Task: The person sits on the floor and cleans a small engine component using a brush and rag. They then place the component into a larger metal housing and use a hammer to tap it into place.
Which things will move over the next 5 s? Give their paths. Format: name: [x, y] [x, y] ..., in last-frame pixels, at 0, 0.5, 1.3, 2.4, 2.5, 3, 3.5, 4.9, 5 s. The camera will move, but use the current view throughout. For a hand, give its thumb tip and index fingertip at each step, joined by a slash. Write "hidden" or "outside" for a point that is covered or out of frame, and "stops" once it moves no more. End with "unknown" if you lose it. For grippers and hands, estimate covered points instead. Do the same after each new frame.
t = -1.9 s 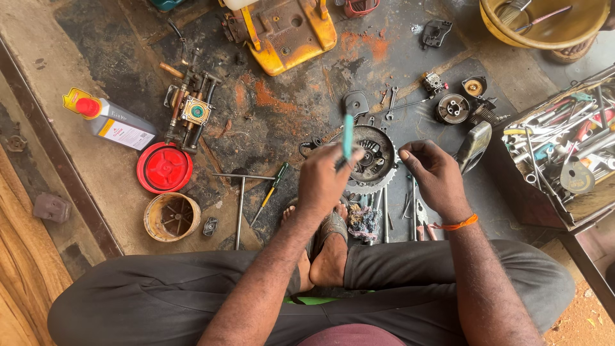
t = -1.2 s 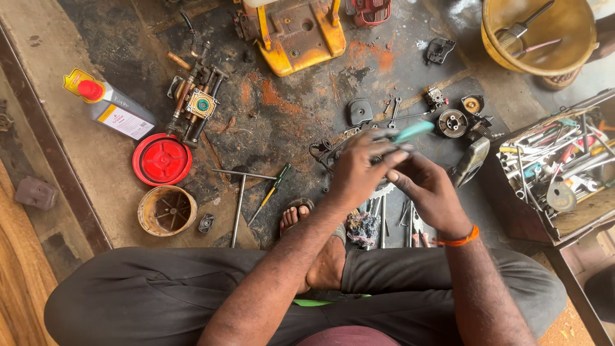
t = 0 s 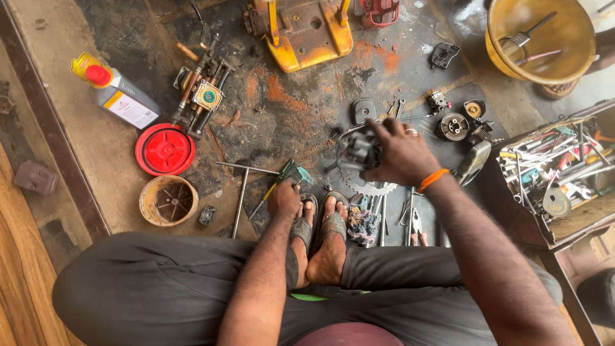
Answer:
engine housing with ignition coil: [363, 151] [387, 146] [395, 167] [399, 161] [400, 161] [407, 165] [440, 170] [404, 175] [394, 174]
small metal crankcase half: hidden hidden [366, 172] [366, 164] [365, 163] [372, 165] [386, 170] [373, 181] [367, 179]
left hand: [297, 186]/[294, 186] [322, 169]/[309, 161] [366, 157]/[368, 158] [362, 151]/[368, 152] [361, 153]/[366, 150] [370, 156]/[368, 144] [395, 167]/[390, 141] [372, 154]/[370, 172] [361, 151]/[361, 162]
right hand: [362, 183]/[369, 120] [380, 178]/[403, 120] [383, 182]/[384, 162] [386, 179]/[397, 152] [386, 175]/[397, 148] [391, 185]/[403, 139] [406, 211]/[418, 164] [429, 161]/[397, 163] [427, 160]/[398, 162]

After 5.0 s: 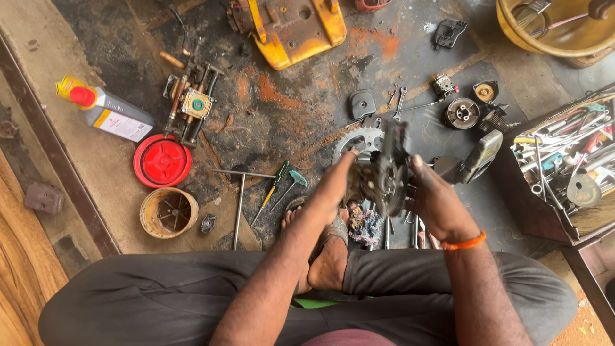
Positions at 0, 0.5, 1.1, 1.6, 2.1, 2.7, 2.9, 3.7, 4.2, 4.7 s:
teal T-handle hex key: [293, 183] [293, 182] [293, 181] [293, 184] [303, 104] [371, 130] [378, 130] [392, 133] [400, 150] [393, 133]
engine housing with ignition coil: [389, 173] [369, 162] [383, 152] [376, 157] [370, 155] [378, 159] stops
left hand: [353, 151]/[356, 160] [321, 147]/[321, 157] [294, 198]/[281, 184] [292, 199]/[281, 189] [312, 133]/[312, 126] [373, 147]/[365, 140] [378, 145]/[372, 137] [377, 152]/[374, 139] [378, 155]/[387, 148] [389, 154]/[376, 138]
right hand: [420, 160]/[391, 162] [397, 169]/[393, 158] [398, 163]/[397, 157] [398, 163]/[400, 149] [384, 168]/[398, 145] [384, 168]/[396, 142] [383, 168]/[397, 141] [382, 168]/[400, 142] stops

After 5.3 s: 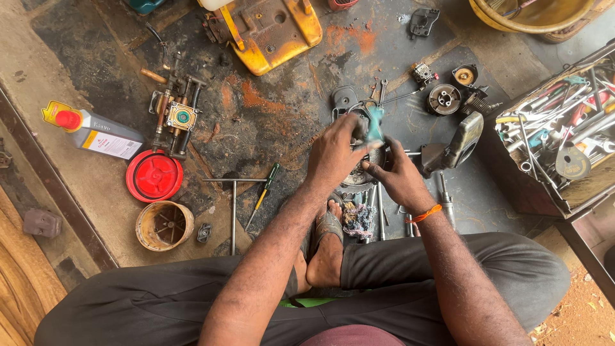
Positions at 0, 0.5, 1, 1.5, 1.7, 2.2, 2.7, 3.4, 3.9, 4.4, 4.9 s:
teal T-handle hex key: [374, 127] [383, 123] [369, 108] [345, 119] [344, 120] [343, 126] [340, 125] [349, 127] [346, 127] [342, 119] [352, 123]
left hand: [377, 144]/[361, 126] [373, 144]/[367, 134] [364, 135]/[366, 125] [340, 142]/[335, 127] [341, 141]/[335, 126] [350, 144]/[334, 130] [345, 146]/[336, 138] [348, 144]/[337, 136] [344, 143]/[336, 134] [341, 141]/[337, 130] [344, 147]/[342, 131]

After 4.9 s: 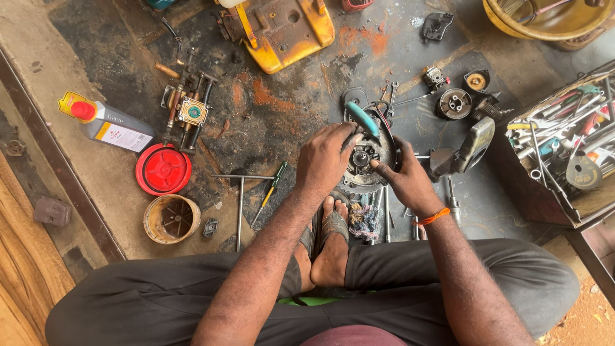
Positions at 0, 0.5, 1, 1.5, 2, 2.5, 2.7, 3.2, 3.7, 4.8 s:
teal T-handle hex key: [362, 120] [347, 112] [345, 108] [366, 143] [362, 143] [369, 147] [373, 149] [379, 155] [380, 159] [373, 150]
left hand: [353, 144]/[352, 127] [350, 136]/[344, 124] [355, 136]/[353, 125] [359, 164]/[358, 146] [359, 164]/[356, 149] [357, 169]/[353, 160] [364, 166]/[361, 149] [366, 169]/[368, 156] [370, 169]/[376, 158] [371, 166]/[362, 152]

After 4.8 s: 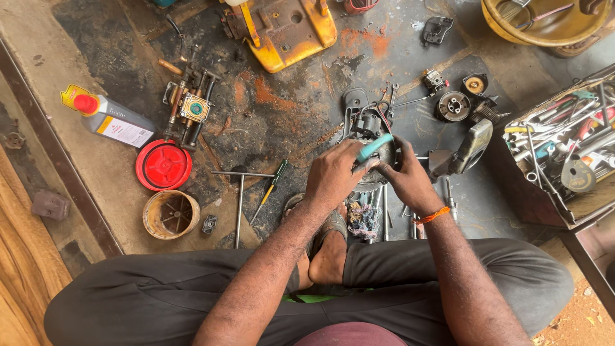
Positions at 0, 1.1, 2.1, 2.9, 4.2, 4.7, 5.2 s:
teal T-handle hex key: [374, 148] [286, 142] [290, 193] stops
engine housing with ignition coil: [370, 150] [366, 147] [385, 133] [400, 153] [415, 173] [413, 172] [419, 171]
left hand: [371, 165]/[362, 151] [287, 163]/[281, 157] [343, 146]/[354, 151] [344, 139]/[364, 144] [354, 153]/[341, 137] [334, 135]/[328, 131] [392, 153]/[392, 154]
right hand: [376, 164]/[393, 136] [353, 159]/[398, 134] [358, 153]/[408, 112] [379, 164]/[411, 124] [427, 177]/[407, 154] [431, 180]/[407, 159] [457, 172]/[415, 157]

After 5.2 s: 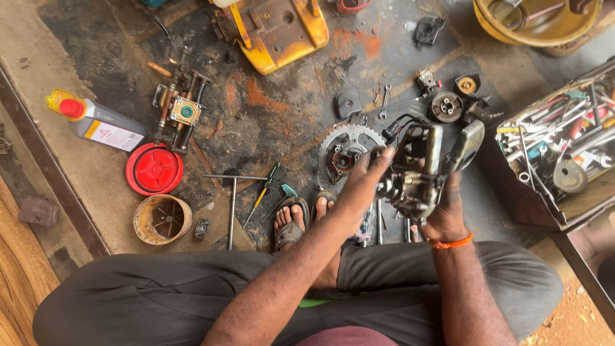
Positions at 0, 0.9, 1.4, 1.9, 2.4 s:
engine housing with ignition coil: [415, 173] [413, 179] [376, 153] [296, 114] [285, 139]
bunch of dark bolts: hidden hidden [398, 183] [401, 178] [417, 173]
left hand: [388, 155]/[388, 155] [427, 204]/[390, 153] [357, 144]/[367, 137] [264, 105]/[291, 97] [257, 132]/[279, 124]
right hand: [452, 174]/[411, 159] [410, 171]/[385, 159] [416, 161]/[388, 157] [407, 173]/[401, 181] [423, 166]/[413, 175]

